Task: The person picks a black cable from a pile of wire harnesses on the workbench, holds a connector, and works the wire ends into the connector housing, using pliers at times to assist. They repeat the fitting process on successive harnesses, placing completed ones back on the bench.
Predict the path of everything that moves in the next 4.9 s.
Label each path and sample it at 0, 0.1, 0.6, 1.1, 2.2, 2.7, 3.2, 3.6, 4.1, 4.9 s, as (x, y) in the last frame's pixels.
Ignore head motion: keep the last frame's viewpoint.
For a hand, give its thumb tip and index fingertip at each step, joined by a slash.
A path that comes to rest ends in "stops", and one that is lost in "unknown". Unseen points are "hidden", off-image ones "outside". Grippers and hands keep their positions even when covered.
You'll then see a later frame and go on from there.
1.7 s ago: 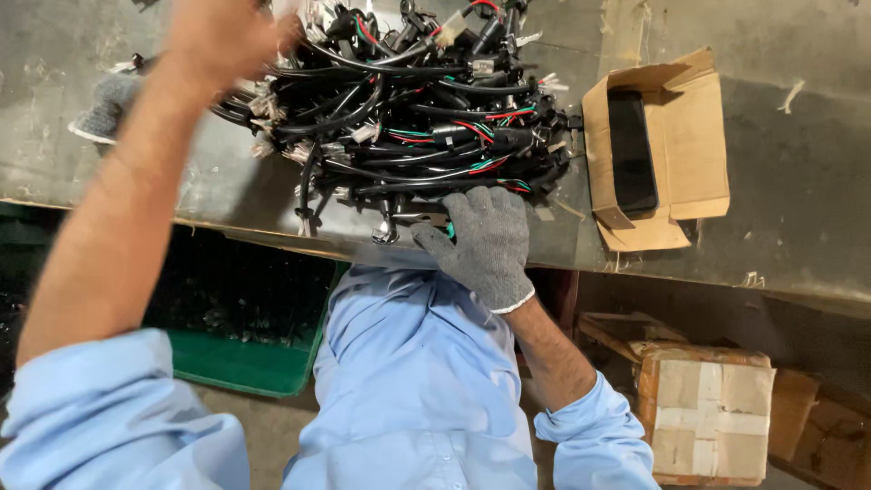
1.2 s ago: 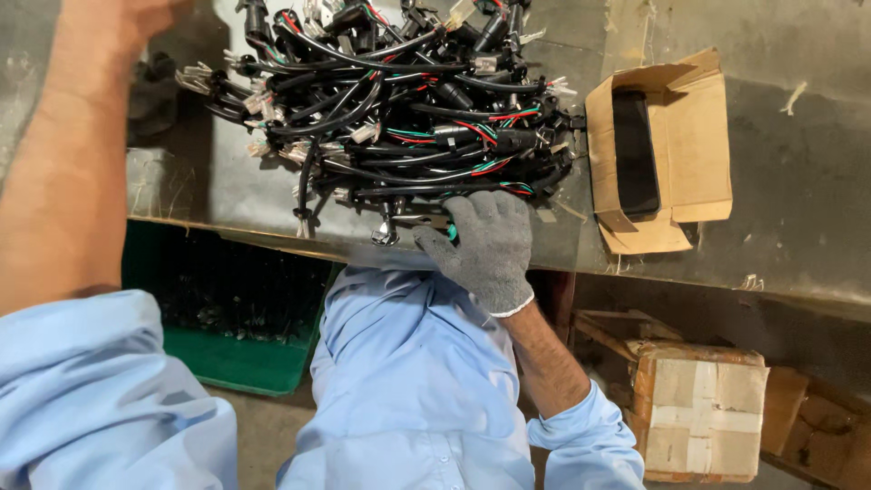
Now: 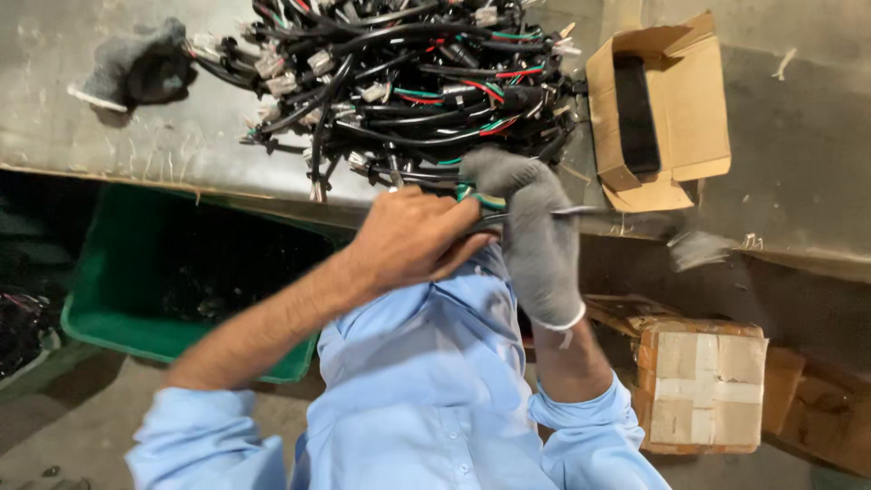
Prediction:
green-handled pliers: (474, 196) (474, 196) (474, 196) (474, 196) (474, 196) (474, 196) (474, 196) (474, 196) (462, 182) (465, 253)
black wire harness: (558, 212) (572, 201) (488, 235) (417, 255) (480, 200) (529, 233) (519, 231) (496, 236) (469, 183) (479, 197)
left hand: (489, 238)/(462, 221) (469, 259)/(456, 240) (426, 257)/(432, 226) (406, 283)/(400, 238) (441, 293)/(440, 268) (428, 278)/(424, 264) (437, 279)/(443, 262) (444, 285)/(446, 263) (416, 251)/(408, 225) (416, 294)/(404, 265)
right hand: (516, 181)/(503, 175) (566, 173)/(522, 202) (548, 205)/(506, 230) (445, 274)/(438, 267) (454, 258)/(454, 248) (459, 268)/(457, 254) (439, 288)/(448, 269) (452, 285)/(459, 267) (447, 241)/(480, 195) (436, 257)/(434, 255)

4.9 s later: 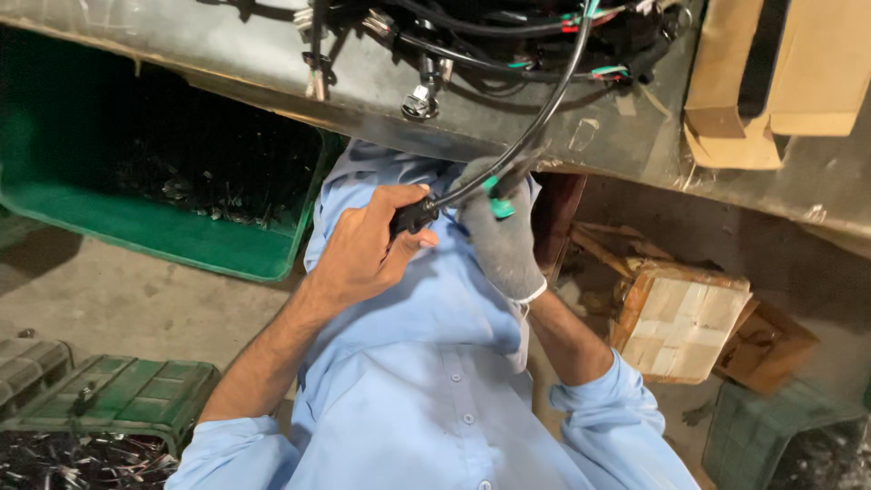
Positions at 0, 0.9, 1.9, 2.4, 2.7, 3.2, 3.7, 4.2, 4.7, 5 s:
green-handled pliers: (501, 195) (451, 218) (451, 218) (437, 205) (460, 216) (449, 215) (500, 115) (522, 117) stops
black wire harness: (538, 125) (542, 151) (512, 120) (513, 118) (529, 129) (516, 129) hidden hidden hidden hidden
black wire harness: hidden hidden hidden hidden hidden hidden hidden (613, 74) (473, 219) (487, 213)
left hand: (431, 234)/(420, 195) (432, 270)/(418, 225) (423, 211)/(406, 172) (424, 199)/(402, 161) (423, 217)/(422, 197) (409, 216)/(389, 189) (294, 133)/(243, 108) (551, 95)/(570, 64) (436, 204)/(409, 181) (441, 208)/(415, 196)
right hand: (459, 189)/(456, 184) (439, 225)/(436, 194) (431, 231)/(453, 213) (419, 216)/(432, 196) (436, 220)/(443, 194) (430, 231)/(438, 199) (468, 150)/(516, 122) (634, 185)/(686, 159) (497, 241)/(495, 214) (487, 239)/(488, 192)

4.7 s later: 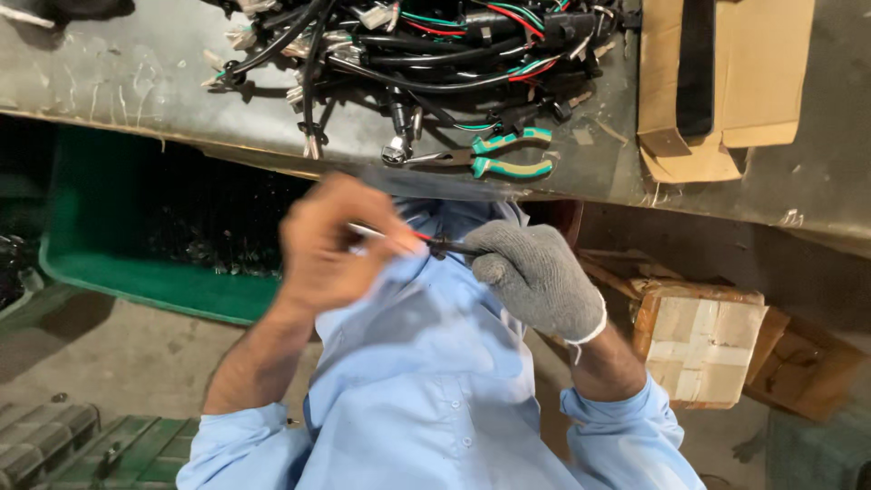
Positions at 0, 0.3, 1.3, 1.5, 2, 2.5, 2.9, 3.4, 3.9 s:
green-handled pliers: (493, 155) (493, 155) (493, 155) (493, 155) (493, 155) (493, 155) (493, 155) (465, 253) (469, 249)
black wire harness: (449, 246) (460, 240) (535, 172) (569, 195) (553, 199) (537, 187) (518, 182) (515, 193) (508, 202)
left hand: (411, 234)/(385, 216) (416, 237)/(392, 229) (443, 250)/(437, 225) (443, 256)/(439, 229) (446, 258)/(452, 237) (455, 251)/(457, 226) (438, 238)/(441, 219) (438, 269)/(423, 230) (431, 266)/(424, 238)
right hand: (476, 265)/(473, 241) (466, 264)/(463, 222) (467, 242)/(463, 213) (467, 257)/(466, 224) (449, 262)/(463, 236) (461, 246)/(471, 231) (464, 230)/(478, 203) (445, 259)/(447, 236) (457, 252)/(454, 231)

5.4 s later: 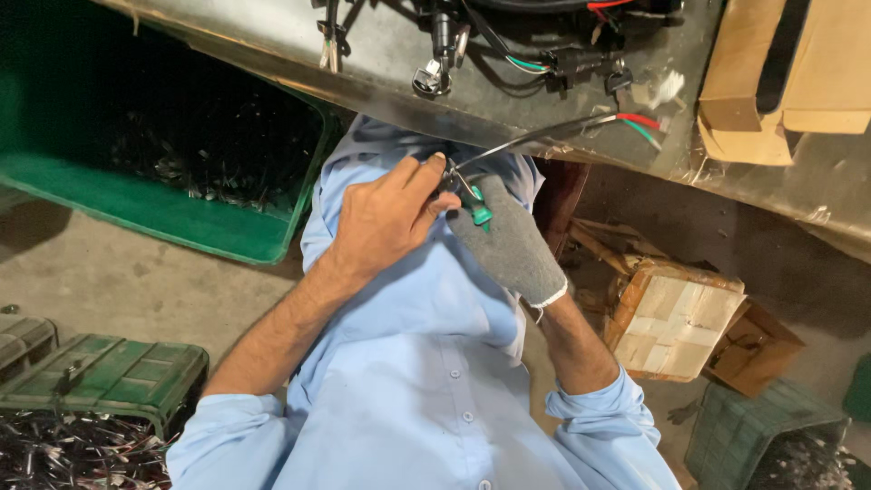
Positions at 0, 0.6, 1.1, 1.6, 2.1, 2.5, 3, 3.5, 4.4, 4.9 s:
green-handled pliers: (475, 206) (531, 110) (534, 93) (558, 97) stops
black wire harness: (538, 133) (156, 153) hidden hidden hidden hidden hidden hidden hidden hidden
black wire harness: hidden hidden hidden outside (497, 219) (455, 217) (528, 189) (585, 167) (592, 165) (558, 166)
left hand: (456, 200)/(439, 161) (280, 134)/(209, 102) unknown
right hand: (455, 215)/(467, 191) (497, 141)/(542, 88) (518, 112)/(554, 78) (681, 80)/(740, 31) (523, 226)/(511, 204) (483, 239)/(475, 215) (489, 205)/(479, 199) (519, 183)/(505, 176) (466, 209)/(481, 181) (469, 206)/(489, 181)

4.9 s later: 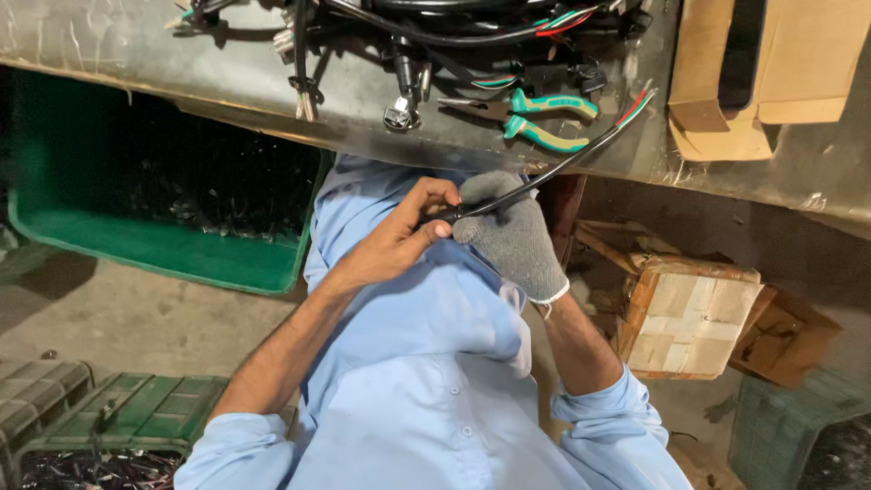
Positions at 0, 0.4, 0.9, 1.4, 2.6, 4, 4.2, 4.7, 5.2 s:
green-handled pliers: (527, 117) (527, 117) (533, 210) (474, 228) (466, 227) (455, 219) (482, 202) (505, 113) (543, 112)
black wire harness: (538, 181) (533, 166) (536, 166) (540, 152) (515, 143) (505, 141) (314, 208) hidden hidden
left hand: (453, 223)/(459, 197) (439, 209)/(443, 185) (453, 247)/(442, 203) (451, 240)/(439, 206) (433, 214)/(425, 186) (431, 219)/(408, 195) (348, 202)/(312, 180) unknown
right hand: (456, 227)/(473, 201) (474, 208)/(486, 186) (488, 198)/(484, 192) (455, 226)/(454, 211) (445, 237)/(469, 225) (435, 241)/(440, 215) (470, 212)/(473, 178) (490, 139)/(523, 102) (539, 166)/(513, 131)

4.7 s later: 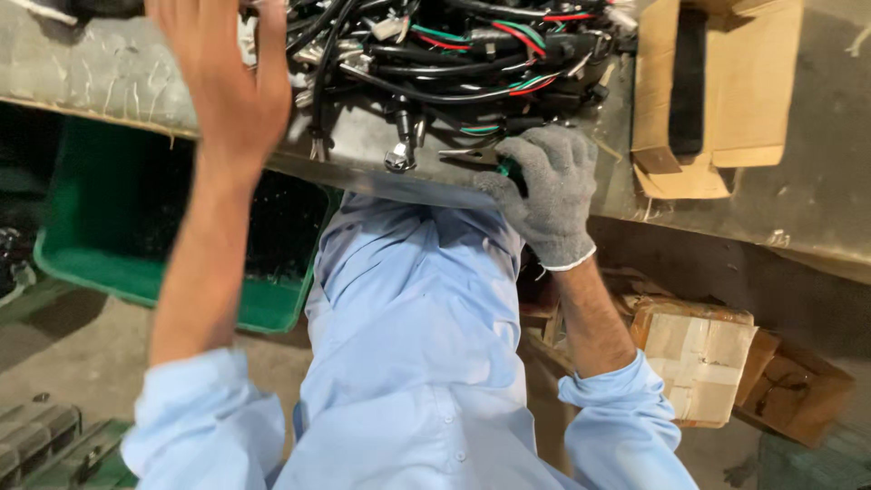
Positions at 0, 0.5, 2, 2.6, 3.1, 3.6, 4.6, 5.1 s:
green-handled pliers: (495, 162) (530, 162) (530, 162) (530, 162) (530, 162) (515, 158) (478, 263) (468, 269)
black wire harness: hidden (376, 120) (511, 170) (529, 205) (542, 209) (508, 185) (516, 217) (504, 177)
right hand: (478, 179)/(505, 148) (512, 192)/(492, 167) (466, 226)/(454, 225) (442, 274)/(456, 251) (453, 272)/(471, 239) (498, 218)/(516, 177) (460, 257)/(463, 241) (443, 271)/(463, 260)

